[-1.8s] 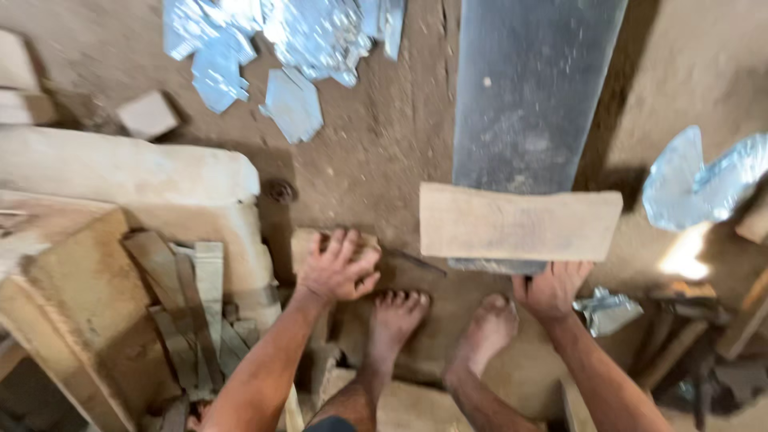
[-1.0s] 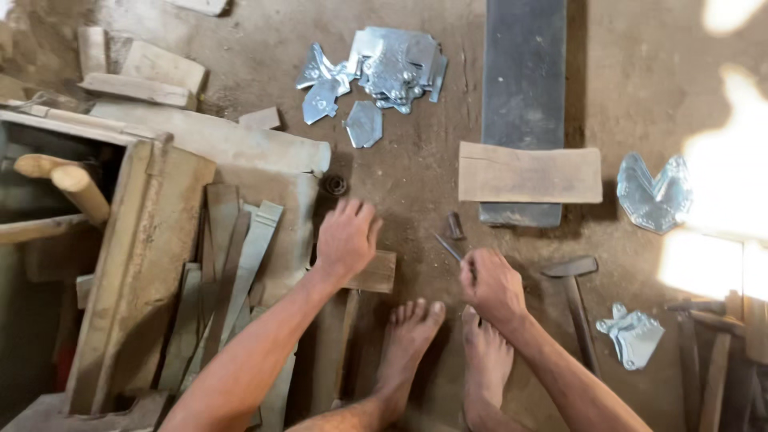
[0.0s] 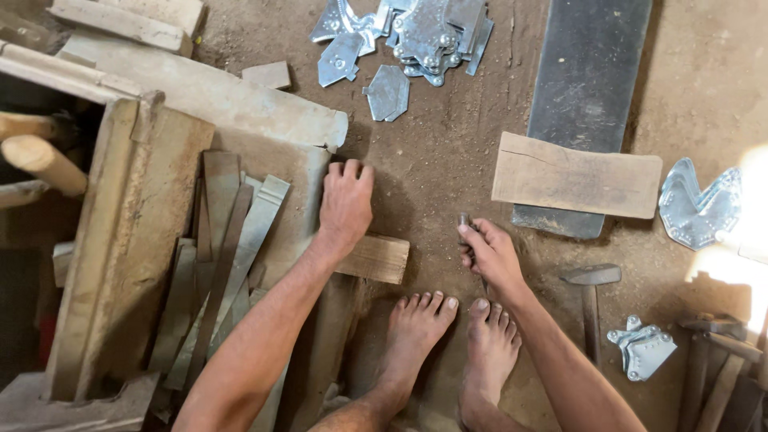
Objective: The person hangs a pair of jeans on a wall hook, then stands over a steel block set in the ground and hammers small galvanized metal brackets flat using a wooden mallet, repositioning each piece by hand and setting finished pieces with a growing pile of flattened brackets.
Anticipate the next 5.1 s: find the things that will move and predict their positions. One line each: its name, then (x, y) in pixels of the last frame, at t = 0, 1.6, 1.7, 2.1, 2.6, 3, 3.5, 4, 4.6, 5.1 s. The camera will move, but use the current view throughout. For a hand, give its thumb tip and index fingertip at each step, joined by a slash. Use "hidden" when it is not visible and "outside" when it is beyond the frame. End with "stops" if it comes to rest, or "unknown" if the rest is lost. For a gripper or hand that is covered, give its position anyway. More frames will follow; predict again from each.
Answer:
wooden mallet: (366, 264) (366, 264) (366, 264) (366, 264) (365, 256) (417, 227) (553, 303) (555, 310) stops
flat wooden board: (576, 176) hidden hidden (458, 31) outside (216, 13) stops
steel-headed hammer: (590, 307) (590, 307) (590, 307) (590, 307) (590, 307) (578, 292) (561, 393) outside stops
left hand: (363, 188)/(371, 173) outside outside (395, 305)/(386, 264) (372, 275)/(394, 239) (413, 263)/(458, 209) (576, 347)/(630, 298) (414, 335)/(419, 311) (432, 288)/(433, 278) (438, 307)/(441, 296)

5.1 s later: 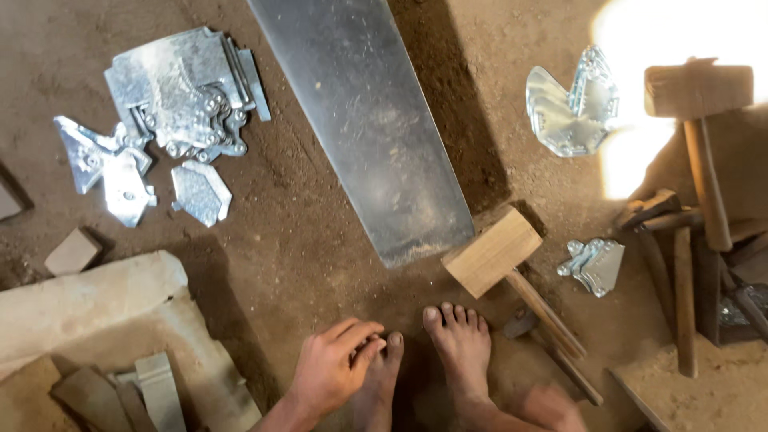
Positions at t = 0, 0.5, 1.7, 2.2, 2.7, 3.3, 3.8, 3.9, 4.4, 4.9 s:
wooden mallet: (497, 258) (497, 258) (497, 258) (517, 268) (569, 216) (514, 158) (425, 176) (430, 137) (426, 185) (485, 186)
wide galvanized bracket: (598, 268) (598, 268) (551, 288) (368, 206) (393, 192) (366, 209) (377, 205) (376, 203) (374, 202) (367, 196)
left hand: (381, 344)/(379, 330) (411, 368)/(404, 355) (461, 344)/(462, 324) (356, 215)/(357, 217) (384, 199)/(391, 195) (363, 216)/(362, 196) (368, 210)/(371, 198) (367, 208)/(372, 195) (364, 205)/(372, 193) (357, 200)/(363, 187)
right hand: (451, 323)/(455, 310) (539, 319)/(559, 289) (569, 311)/(588, 275) (528, 314)/(544, 286) (561, 326)/(562, 299) (536, 280)/(542, 251) (509, 282)/(510, 255) (506, 276)/(507, 236) (505, 281)/(512, 239) (503, 296)/(508, 256)

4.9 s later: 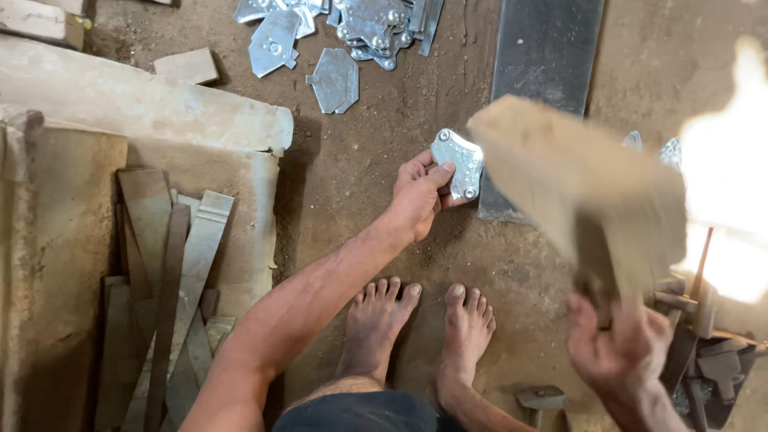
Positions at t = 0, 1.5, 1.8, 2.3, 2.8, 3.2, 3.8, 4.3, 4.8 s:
wooden mallet: (582, 192) (513, 177) (526, 153) (599, 198) (512, 186) (561, 162) (582, 186) (525, 324) (498, 318)
wide galvanized bracket: (457, 164) (456, 186) (458, 185) (462, 182) (460, 192) (461, 187) (461, 191) (358, 192) (341, 197)
left hand: (451, 163)/(460, 155) (452, 186)/(460, 178) (451, 184)/(459, 176) (460, 180)/(470, 178) (459, 184)/(469, 175) (457, 185)/(465, 173) (456, 191)/(461, 182) (354, 196)/(353, 180) (375, 222)/(367, 194)
right hand: (567, 280)/(582, 251) (557, 281)/(572, 262) (560, 262)/(574, 237) (581, 294)/(596, 269) (560, 286)/(568, 262) (559, 274)/(574, 250) (567, 290)/(585, 261) (511, 373)/(526, 348) (582, 327)/(599, 312)

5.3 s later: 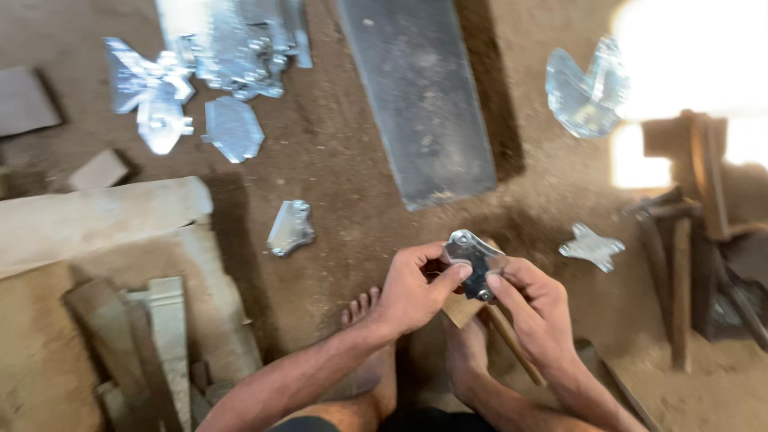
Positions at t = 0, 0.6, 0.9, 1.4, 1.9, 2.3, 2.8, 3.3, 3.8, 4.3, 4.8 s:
wooden mallet: (470, 306) (563, 272) (477, 146) (493, 136) (410, 139) (427, 112) (402, 150) (470, 151) (439, 154) (395, 191) (414, 174)
wide galvanized bracket: (473, 264) (411, 158) (414, 156) (385, 169) (391, 166) (393, 163) (386, 160) (392, 170) (401, 170) stops
left hand: (465, 266)/(466, 262) (404, 159)/(408, 153) (412, 157)/(418, 151) (384, 172)/(388, 158) (388, 166)/(393, 160) (388, 164)/(394, 158) (386, 161)/(391, 150) (388, 169)/(401, 155) (400, 169)/(409, 156) (396, 173)/(403, 155) (397, 175)/(401, 157)
right hand: (502, 285)/(497, 274) (574, 337)/(584, 313) (528, 245)/(538, 203) (534, 230)/(542, 195) (508, 221)/(527, 210) (510, 214)/(530, 213) (499, 232)/(531, 227) (541, 222)/(554, 227) (535, 245)/(554, 230) (502, 234)/(521, 212) (488, 223)/(513, 214)

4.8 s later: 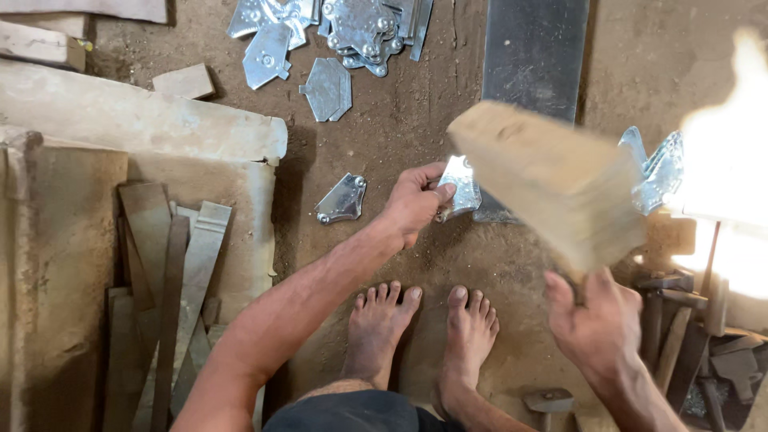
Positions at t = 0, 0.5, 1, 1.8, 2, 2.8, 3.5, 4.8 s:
wooden mallet: (550, 186) (538, 300) (500, 304) (500, 304) (500, 304) (530, 166) (627, 215) (571, 187)
wide galvanized bracket: (458, 187) (442, 192) (330, 187) stops
narrow diamond-shaped galvanized bracket: hidden (600, 309) (600, 309) (489, 332) (476, 220) (465, 180) (505, 185) (461, 197)
left hand: (455, 187)/(464, 172) (430, 193)/(432, 177) (327, 202)/(316, 172) (485, 319)/(491, 310) (462, 234)/(468, 220) (463, 181)/(459, 176) (501, 163)/(537, 146) (456, 190)/(462, 181)
right hand: (548, 256)/(566, 256) (546, 348)/(561, 335) (554, 345)/(568, 335) (524, 347)/(526, 333) (505, 342)/(531, 321) (557, 282)/(577, 247) (598, 316)/(604, 285) (571, 292)/(580, 268)

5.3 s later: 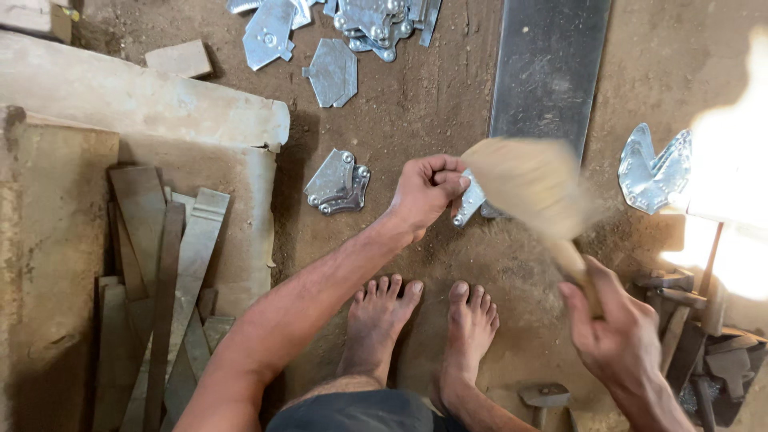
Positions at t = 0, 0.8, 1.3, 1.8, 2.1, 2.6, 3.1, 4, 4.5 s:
wooden mallet: (530, 192) (555, 219) (618, 173) (565, 113) (598, 135) (574, 138) (523, 188) (525, 191) (613, 178)
narrow diamond-shaped galvanized bracket: (469, 197) (473, 199) (474, 189) (472, 188) (471, 168) (474, 166) (472, 173) (471, 170) (476, 162)
left hand: (467, 180)/(472, 172) (468, 182)/(473, 172) (467, 182)/(472, 171) (463, 183)/(469, 173) (461, 164)/(460, 155) (465, 160)/(462, 153) (465, 159)/(463, 151) (464, 163)/(463, 151) (472, 157)/(477, 146)
right hand: (578, 295)/(589, 270) (578, 283)/(591, 278) (577, 268)/(592, 256) (576, 250)/(587, 257) (591, 258)/(593, 267) (592, 277)/(604, 277) (577, 280)/(596, 281) (572, 280)/(593, 287) (600, 284)/(606, 297)

